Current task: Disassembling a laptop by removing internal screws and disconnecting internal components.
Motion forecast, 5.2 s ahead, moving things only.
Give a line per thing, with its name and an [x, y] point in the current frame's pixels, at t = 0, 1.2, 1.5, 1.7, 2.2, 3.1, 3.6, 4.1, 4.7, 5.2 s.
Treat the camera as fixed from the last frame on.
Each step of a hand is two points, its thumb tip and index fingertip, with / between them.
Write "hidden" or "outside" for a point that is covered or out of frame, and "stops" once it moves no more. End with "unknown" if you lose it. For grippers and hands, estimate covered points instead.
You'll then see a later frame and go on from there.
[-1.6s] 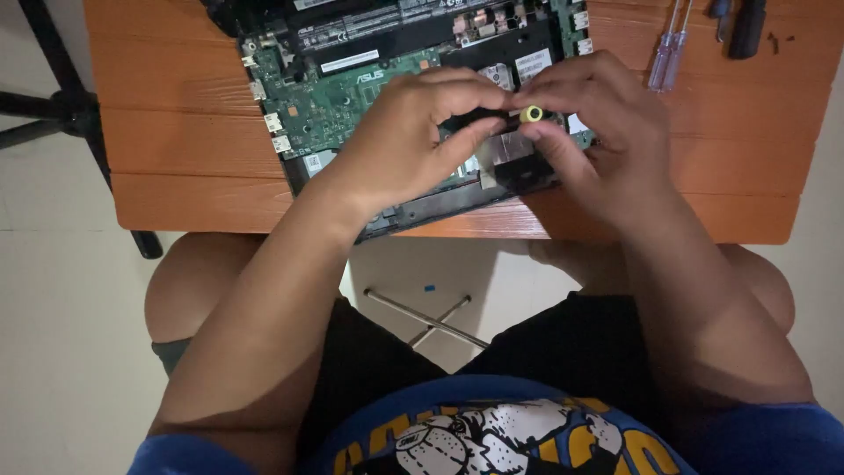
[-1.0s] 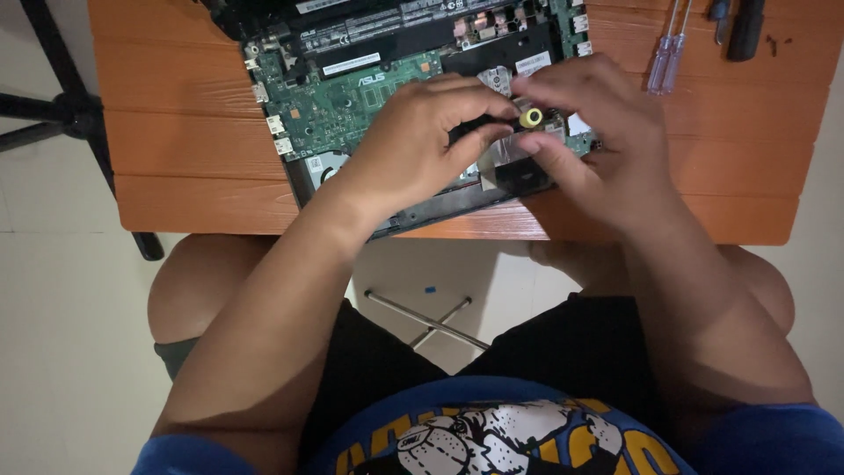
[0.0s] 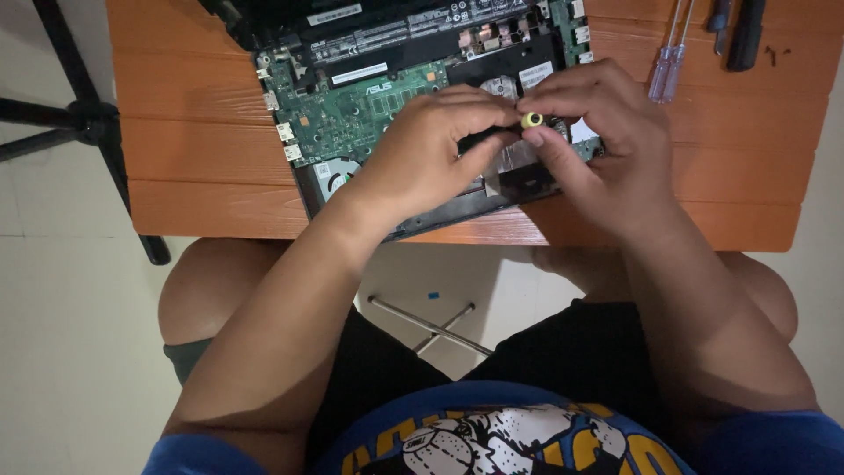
black precision screwdriver with yellow cap: [524, 124] [495, 68] [449, 52] [451, 56] [454, 58] [455, 56] [454, 59] [458, 62] stops
left hand: [509, 138]/[527, 122] [502, 96]/[507, 78] [456, 62]/[464, 45] [458, 64]/[465, 54] [461, 68]/[467, 59] [464, 71]/[468, 60] [462, 74]/[471, 64] [466, 75]/[472, 64] [465, 76]/[471, 73] [466, 78]/[474, 66]
right hand: [526, 123]/[522, 107] [492, 144]/[502, 141] [494, 144]/[501, 143] [498, 142]/[501, 144] [499, 138]/[501, 141] [674, 81]/[672, 71] [673, 129]/[659, 124] [666, 122]/[651, 119] [657, 84]/[656, 88] [669, 70]/[670, 72]

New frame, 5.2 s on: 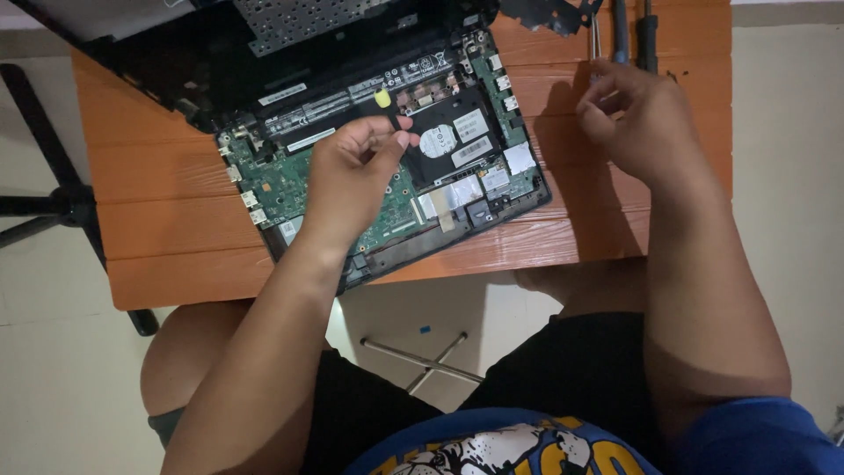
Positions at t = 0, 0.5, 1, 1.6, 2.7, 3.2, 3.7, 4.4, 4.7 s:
right hand: [583, 107]/[585, 108] [643, 136]/[640, 145] [647, 98]/[655, 123] [516, 79]/[545, 23] [588, 141]/[588, 111] [595, 108]/[586, 86] [613, 100]/[627, 76] [630, 142]/[633, 152] [627, 137]/[627, 138]

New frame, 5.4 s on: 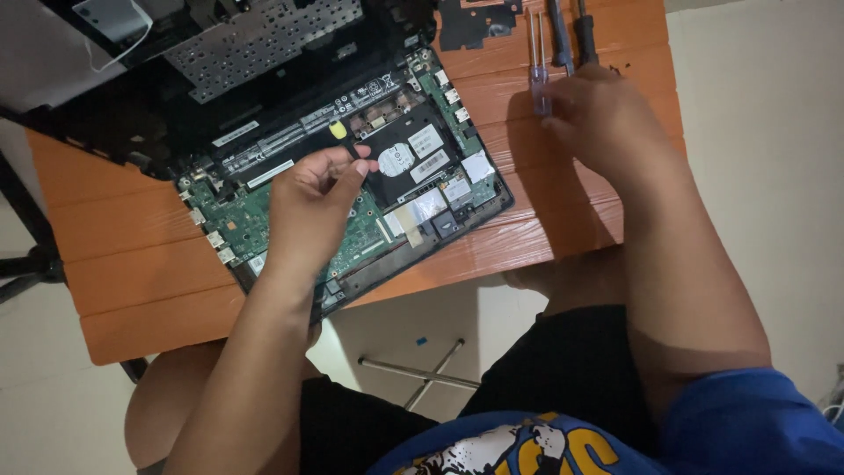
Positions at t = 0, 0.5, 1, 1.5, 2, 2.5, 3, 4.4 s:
black precision screwdriver with yellow cap: [353, 153] [354, 154] [346, 146] [448, 199] [531, 184] [509, 167] [516, 157] [533, 146]
left hand: [360, 165]/[370, 155] [359, 165]/[369, 160] [361, 162]/[355, 154] [436, 224]/[433, 212] [396, 208]/[376, 159] [391, 207]/[376, 161] [364, 174]/[356, 158] [59, 151]/[104, 116]
right hand: [554, 116]/[538, 91] [554, 105]/[541, 96] [473, 147]/[464, 138] [450, 200]/[449, 190] [522, 152]/[503, 144] [510, 128]/[496, 131] [519, 119]/[512, 149] [536, 112]/[528, 140]

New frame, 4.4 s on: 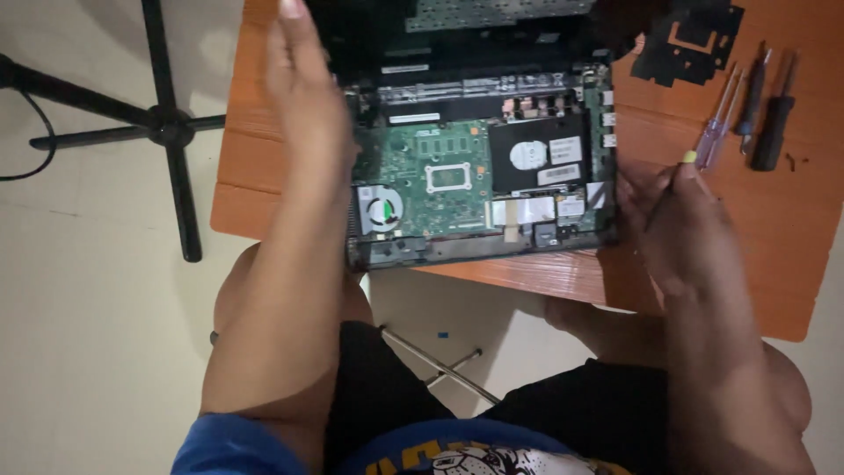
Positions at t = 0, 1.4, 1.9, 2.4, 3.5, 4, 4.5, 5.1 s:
black precision screwdriver with yellow cap: [666, 193] [643, 202] [642, 201] [723, 169] [705, 162] [686, 172] [672, 175] [666, 179]
left hand: [285, 10]/outside [565, 209]/[581, 170] [576, 167]/[540, 160] [561, 173]/[558, 154] [584, 255]/[571, 178] [573, 254]/[572, 176] [570, 251]/[582, 185] [571, 252]/[577, 183]
right hand: [685, 162]/[666, 184] [664, 174]/[640, 192] [660, 171]/[641, 193] [748, 152]/[716, 160] [713, 156]/[734, 151] [687, 164]/[713, 155] [674, 165]/[696, 157] [665, 169]/[686, 162]

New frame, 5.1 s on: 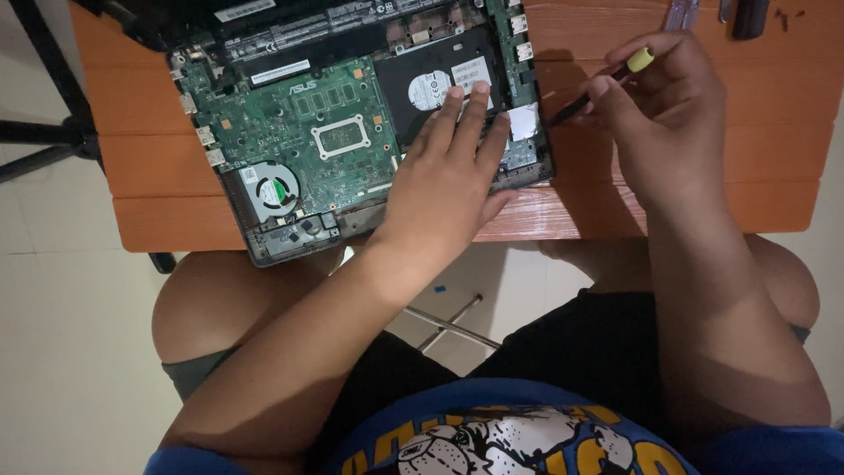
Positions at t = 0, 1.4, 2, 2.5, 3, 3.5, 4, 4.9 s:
black precision screwdriver with yellow cap: [596, 91] [570, 119] [546, 135] [552, 144] [547, 147] [556, 138] [549, 140] [548, 141]
left hand: [514, 197]/[503, 116] [512, 145]/[516, 108] [536, 147]/[551, 124] [551, 153]/[541, 137] [555, 154]/[540, 143] [542, 144]/[562, 131] [552, 145]/[541, 141] [554, 140]/[544, 144]
right hand: [594, 78]/[615, 63] [562, 118]/[563, 104] [550, 129]/[566, 117] [539, 150]/[568, 134] [532, 152]/[563, 142] [544, 130]/[576, 129] [533, 137]/[568, 138] [538, 133]/[566, 136]

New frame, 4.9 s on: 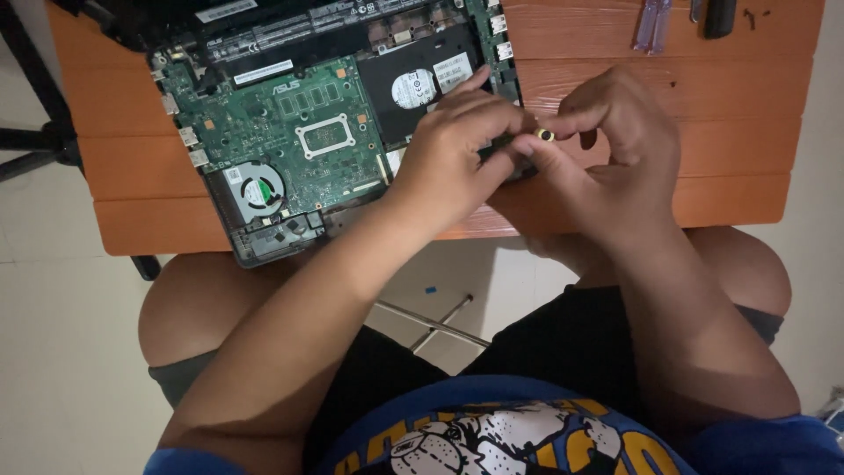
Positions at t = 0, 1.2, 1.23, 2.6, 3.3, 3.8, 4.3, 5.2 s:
black precision screwdriver with yellow cap: [529, 139] [530, 134] [530, 134] [474, 83] [480, 86] [525, 124] [596, 92] [558, 103]
left hand: [535, 138]/[525, 142] [528, 146]/[540, 128] [527, 145]/[538, 125] [474, 65]/[429, 104] [486, 82]/[491, 61] [534, 153]/[537, 139] [489, 101]/[494, 63] [481, 137]/[488, 100]
right hand: [518, 131]/[546, 133] [520, 135]/[547, 124] [525, 142]/[558, 110] [513, 133]/[527, 149] [574, 98]/[573, 103] [533, 128]/[532, 104] [631, 59]/[637, 62] [571, 84]/[582, 78]

